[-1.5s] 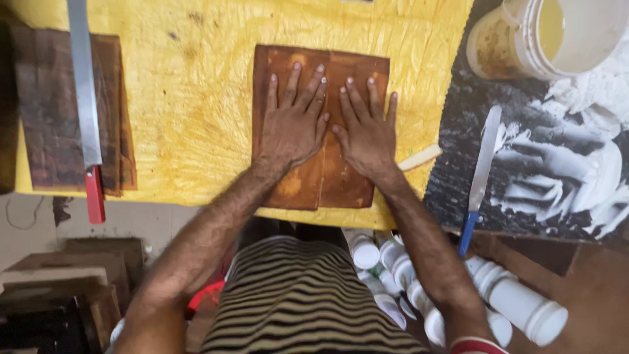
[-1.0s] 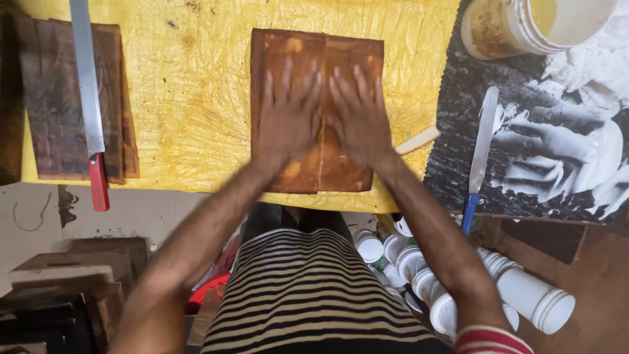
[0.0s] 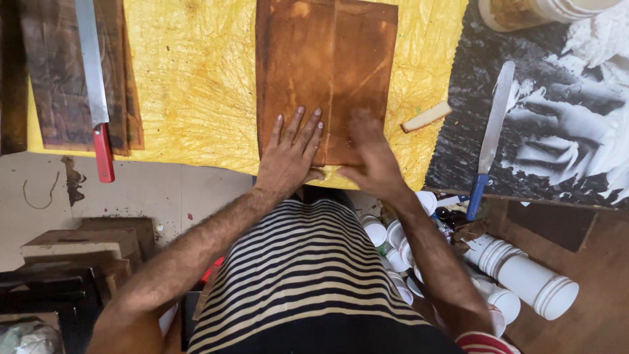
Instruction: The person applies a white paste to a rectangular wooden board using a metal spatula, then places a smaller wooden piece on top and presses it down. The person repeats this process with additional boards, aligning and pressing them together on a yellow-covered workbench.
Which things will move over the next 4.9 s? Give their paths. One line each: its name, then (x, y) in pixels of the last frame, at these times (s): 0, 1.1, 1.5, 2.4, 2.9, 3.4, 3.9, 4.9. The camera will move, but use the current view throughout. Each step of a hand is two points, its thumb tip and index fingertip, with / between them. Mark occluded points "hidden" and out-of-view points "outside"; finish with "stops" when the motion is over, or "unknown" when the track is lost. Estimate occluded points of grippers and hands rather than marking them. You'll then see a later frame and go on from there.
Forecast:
brown rectangular cake slab: (294, 81) (307, 95) (303, 71) (299, 81) (294, 82) (296, 78) (292, 78) (278, 80)
brown rectangular cake slab: (361, 84) (374, 95) (375, 77) (363, 87) (356, 86) (358, 84) (357, 84) (410, 113)
left hand: (321, 176)/(318, 128) (338, 37)/(332, 3) (346, 68)/(343, 25) (356, 75)/(334, 21) (312, 169)/(314, 121) (319, 167)/(313, 118) (316, 162)/(312, 112) (272, 67)/(236, 43)
right hand: (338, 173)/(353, 127) (351, 64)/(372, 25) (347, 84)/(362, 47) (381, 79)/(395, 56) (368, 137)/(390, 112) (357, 166)/(362, 126) (357, 136)/(371, 122) (423, 131)/(444, 116)

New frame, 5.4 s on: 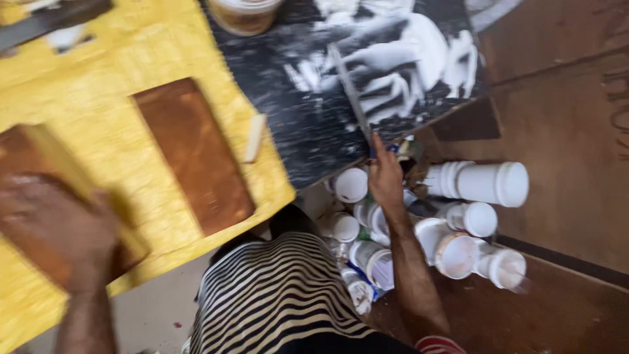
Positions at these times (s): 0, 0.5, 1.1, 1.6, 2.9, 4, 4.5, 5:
brown rectangular cake slab: (57, 205) (54, 240) (64, 209) (34, 221) (62, 230) (36, 207) stops
brown rectangular cake slab: (195, 155) (195, 155) (195, 155) (195, 155) (195, 155) (186, 144) (195, 144) (157, 159)
blue-handled metal spatula: (359, 110) (413, 100) (284, 164) (112, 204) (154, 259) (295, 152) (329, 90) (295, 116)
left hand: (113, 192)/(41, 177) (80, 193)/(16, 189) (80, 182)/(23, 162) (34, 174)/(1, 143) (88, 218)/(65, 195) (213, 168)/(150, 147) (204, 150)/(136, 138) (166, 161)/(140, 145)
right hand: (376, 159)/(382, 136) (422, 141)/(423, 125) (293, 216)/(281, 221) (138, 242)/(135, 227) (208, 306)/(195, 283) (296, 200)/(295, 179) (338, 139)/(340, 116) (208, 150)/(203, 122)

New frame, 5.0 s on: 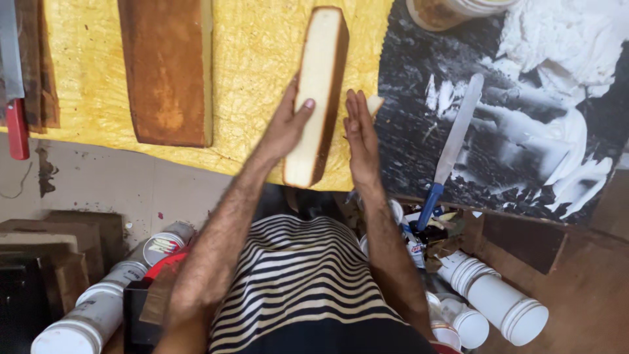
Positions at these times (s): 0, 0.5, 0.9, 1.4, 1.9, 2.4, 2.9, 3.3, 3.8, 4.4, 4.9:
brown rectangular cake slab: (316, 96) (339, 91) (356, 93) (355, 98) (359, 107) (367, 96) (367, 93) (362, 100) (363, 93) (352, 75) (320, 87)
blue-handled metal spatula: (450, 152) (450, 152) (450, 152) (491, 159) (536, 189) (432, 179) (361, 188) (349, 205) (399, 132) (392, 198) (481, 167)
left hand: (314, 100)/(300, 70) (322, 97)/(322, 74) (355, 88)/(336, 58) (367, 86)/(343, 50) (361, 212)/(325, 138) (361, 188)/(342, 115) (355, 188)/(337, 112) (353, 182)/(336, 113) (348, 180)/(333, 107) (347, 167)/(321, 105) (317, 155)/(309, 143)
right hand: (357, 121)/(364, 92) (326, 114)/(355, 82) (356, 104)/(367, 86) (458, 196)/(493, 182) (514, 211)/(529, 195) (421, 208)/(431, 182) (356, 228)/(367, 199) (338, 253)/(350, 229) (410, 164)/(398, 140) (414, 221)/(409, 200) (440, 165)/(458, 144)

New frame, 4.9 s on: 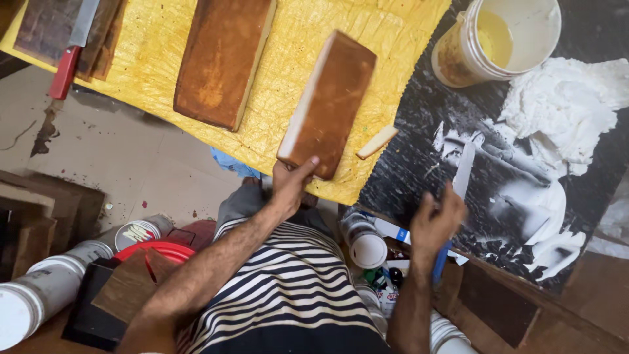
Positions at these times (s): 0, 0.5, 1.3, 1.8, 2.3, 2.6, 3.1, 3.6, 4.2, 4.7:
brown rectangular cake slab: (224, 54) (224, 54) (248, 53) (258, 67) (255, 63) (257, 59) (255, 57) (260, 71) (248, 102) (248, 102)
brown rectangular cake slab: (327, 104) (343, 97) (320, 88) (323, 92) (319, 86) (319, 79) (312, 74) (313, 86) (303, 119) (303, 119)
blue-handled metal spatula: (456, 202) (475, 208) stops
left hand: (314, 161)/(309, 150) (279, 161)/(276, 144) (257, 59)/(249, 18) (284, 7)/outside (274, 68)/(278, 33) (251, 134)/(261, 89) (261, 146)/(260, 86) (311, 82)/(287, 35) (212, 179)/(186, 136) (73, 215)/(54, 206)
right hand: (421, 189)/(439, 174) (340, 103)/(345, 89) (317, 74)/(340, 62) (295, 42)/(311, 15) (268, 91)/(284, 57) (259, 138)/(271, 97) (304, 116)/(337, 92) (314, 122)/(337, 102) (190, 135)/(173, 123) (60, 141)/(72, 132)

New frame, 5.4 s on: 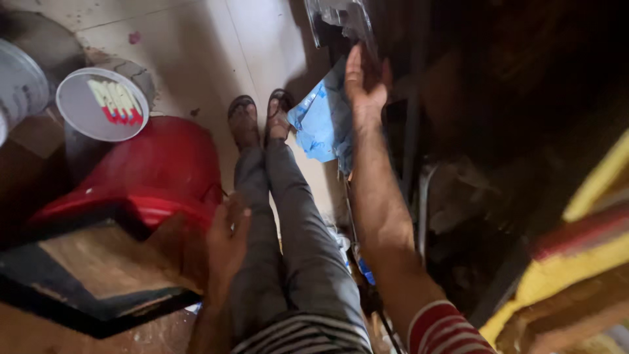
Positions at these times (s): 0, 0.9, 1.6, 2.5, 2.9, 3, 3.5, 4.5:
gold cake board: hidden (307, 69) (284, 77) outside outside outside outside outside
clear plastic bag: (339, 22) (335, 195) (343, 213) (253, 108) stops
left hand: (248, 211)/(240, 194) (410, 67)/(411, 53) (312, 93)/(269, 68) (166, 353)/(152, 335) outside outside outside outside
right hand: (392, 58)/(379, 43) (355, 275)/(354, 250) (383, 269)/(380, 254) outside outside outside outside outside

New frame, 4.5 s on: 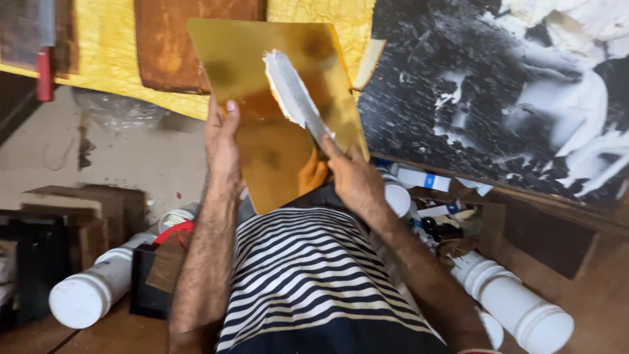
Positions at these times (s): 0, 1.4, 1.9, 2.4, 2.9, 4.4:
brown rectangular cake slab: (172, 34) (172, 34) (172, 34) (169, 6) (162, 4) (46, 1)
brown rectangular cake slab: (234, 10) (234, 10) (234, 10) (229, 11) (223, 12) (112, 8)
blue-handled metal spatula: (314, 123) (435, 140) stops
gold cake board: (280, 108) (48, 53) (46, 15) (46, 15) (46, 15) outside
left hand: (236, 101)/(236, 78) (52, 109)/(71, 85) (131, 103)/(128, 93) (167, 16)/(172, 30) (171, 19)/(171, 1) (21, 16)/(74, 27)
right hand: (331, 162)/(326, 136) (319, 108)/(326, 87) (288, 84)/(305, 76) (264, 33)/(274, 41) (250, 38)/(269, 17) (170, 59)/(186, 41)

